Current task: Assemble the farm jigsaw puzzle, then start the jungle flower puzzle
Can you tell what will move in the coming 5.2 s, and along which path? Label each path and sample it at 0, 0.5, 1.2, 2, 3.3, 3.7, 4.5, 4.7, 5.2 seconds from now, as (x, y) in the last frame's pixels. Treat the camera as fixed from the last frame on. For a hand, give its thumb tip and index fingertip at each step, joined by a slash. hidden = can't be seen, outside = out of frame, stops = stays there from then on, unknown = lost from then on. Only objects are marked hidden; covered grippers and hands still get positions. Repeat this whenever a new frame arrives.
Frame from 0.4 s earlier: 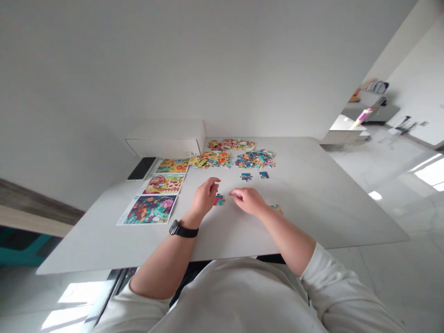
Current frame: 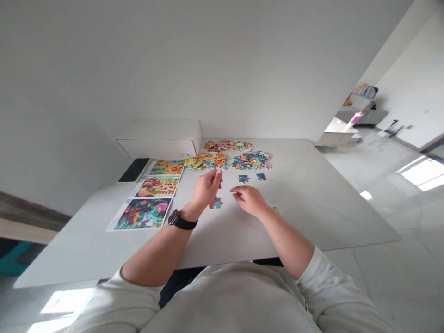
left hand: (220, 172)/(220, 182) (217, 181)/(219, 174) (222, 182)/(224, 179) (223, 183)/(226, 181) (238, 164)/(235, 156) (235, 165)/(236, 157) (239, 157)/(238, 151) (236, 151)/(236, 147) (219, 129)/(219, 133)
right hand: (234, 194)/(229, 193) (258, 167)/(255, 168) (252, 159)/(254, 157) unknown

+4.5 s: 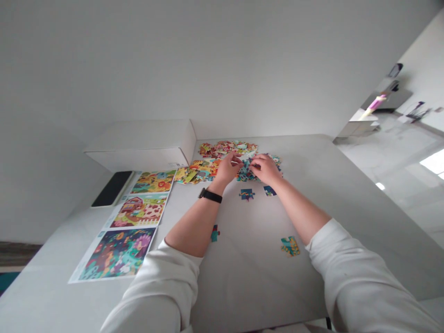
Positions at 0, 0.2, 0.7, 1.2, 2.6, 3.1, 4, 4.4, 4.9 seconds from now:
teal leaf corner puzzle piece: (248, 164) (252, 157) (254, 165) (228, 231) (203, 230) (210, 249) (210, 252) stops
left hand: (241, 164)/(241, 156) (238, 157)/(238, 152) (208, 143)/(209, 146) (193, 214)/(199, 223) (202, 227)/(201, 222) (209, 242)/(205, 240) (211, 236)/(215, 226) (211, 237)/(216, 229) (211, 241)/(215, 227)
right hand: (250, 167)/(248, 166) (254, 159)/(255, 162) (257, 165)/(260, 168) (234, 231)/(238, 229) (232, 236)/(229, 229) (227, 249)/(222, 246) (224, 258)/(217, 254) (224, 257)/(216, 251) (225, 261)/(215, 257)

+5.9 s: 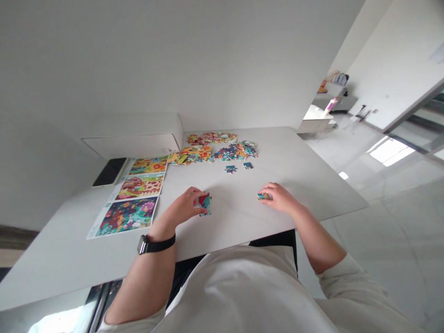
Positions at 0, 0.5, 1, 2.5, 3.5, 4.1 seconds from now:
teal and purple leaf puzzle piece: hidden hidden hidden (227, 169) (218, 191) (219, 200)
left hand: (207, 211)/(209, 198) (201, 183)/(204, 180) (200, 168)/(197, 183) (204, 169)/(204, 176) (214, 191)/(213, 187) (200, 185)/(201, 186)
right hand: (261, 201)/(258, 196) (261, 186)/(259, 182) (247, 170)/(244, 168) (233, 177)/(228, 167) (225, 195)/(217, 189) (223, 203)/(216, 199)

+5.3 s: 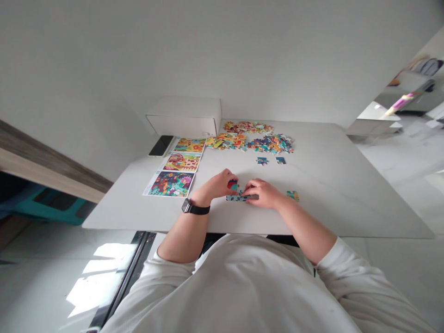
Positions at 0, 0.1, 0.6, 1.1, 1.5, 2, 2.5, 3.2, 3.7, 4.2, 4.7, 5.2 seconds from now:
orange and green puzzle piece: hidden hidden hidden hidden hidden hidden hidden (264, 149) (271, 172) (264, 176) (270, 180) (272, 183)
left hand: (236, 193)/(238, 183) (235, 193)/(238, 183) (235, 176)/(238, 173) (235, 151)/(234, 162) (228, 158)/(230, 161) (231, 162)/(234, 157) (232, 162)/(235, 158) (233, 164)/(237, 161) (269, 177)/(264, 171) (266, 182)/(261, 175) (270, 187)/(266, 179) (266, 191)/(270, 176)
right hand: (246, 201)/(240, 197) (246, 202)/(240, 198) (248, 190)/(243, 187) (268, 168)/(262, 167) (291, 154)/(285, 153) (264, 151)/(265, 147) (262, 147)/(263, 143) (262, 154)/(261, 148) (271, 178)/(268, 170) (271, 180)/(269, 180) (270, 180)/(273, 187) (273, 179)/(273, 183)

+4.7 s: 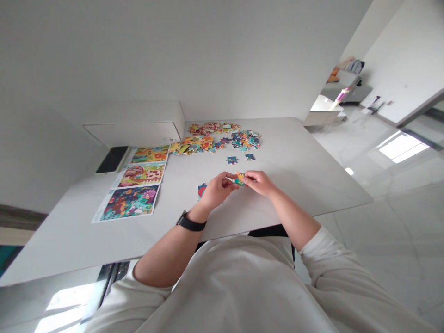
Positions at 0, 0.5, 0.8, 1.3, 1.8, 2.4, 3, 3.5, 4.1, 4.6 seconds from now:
orange and green puzzle piece: (239, 179) (242, 182) (242, 184) (255, 192) (256, 192) (256, 191) (258, 190) (251, 192) (244, 195) (243, 197)
left hand: (240, 186)/(236, 179) (238, 190)/(238, 175) (240, 190)/(242, 182) (252, 199)/(255, 191) (253, 199)/(256, 191) (252, 197)/(257, 193) (252, 197)/(256, 194) (247, 198)/(250, 191) (239, 201)/(244, 193) (240, 194)/(242, 191)
right hand: (240, 179)/(244, 185) (242, 178)/(244, 181) (241, 181)/(242, 183) (256, 172)/(256, 175) (255, 177)/(255, 180) (255, 178)/(255, 181) (266, 196)/(260, 188) (268, 193)/(263, 188) (271, 194)/(265, 188) (256, 163)/(255, 159)

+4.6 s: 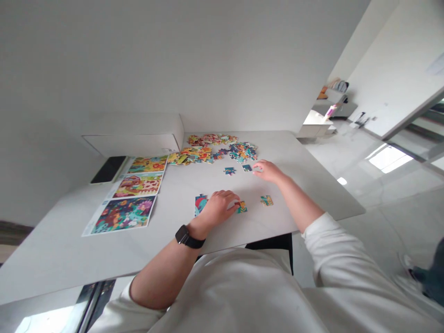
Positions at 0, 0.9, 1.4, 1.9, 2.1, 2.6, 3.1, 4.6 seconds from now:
left hand: (238, 205)/(240, 201) (239, 205)/(241, 201) (218, 175)/(215, 187) (194, 178)/(200, 177) (201, 180)/(203, 182) (200, 180)/(204, 175) (203, 182)/(205, 173) (205, 186)/(209, 177)
right hand: (254, 173)/(252, 170) (256, 171)/(254, 169) (244, 167)/(244, 169) (236, 186)/(236, 188) (236, 187)/(236, 188) (237, 187)/(236, 188) (238, 171)/(236, 169) (227, 158)/(220, 151)

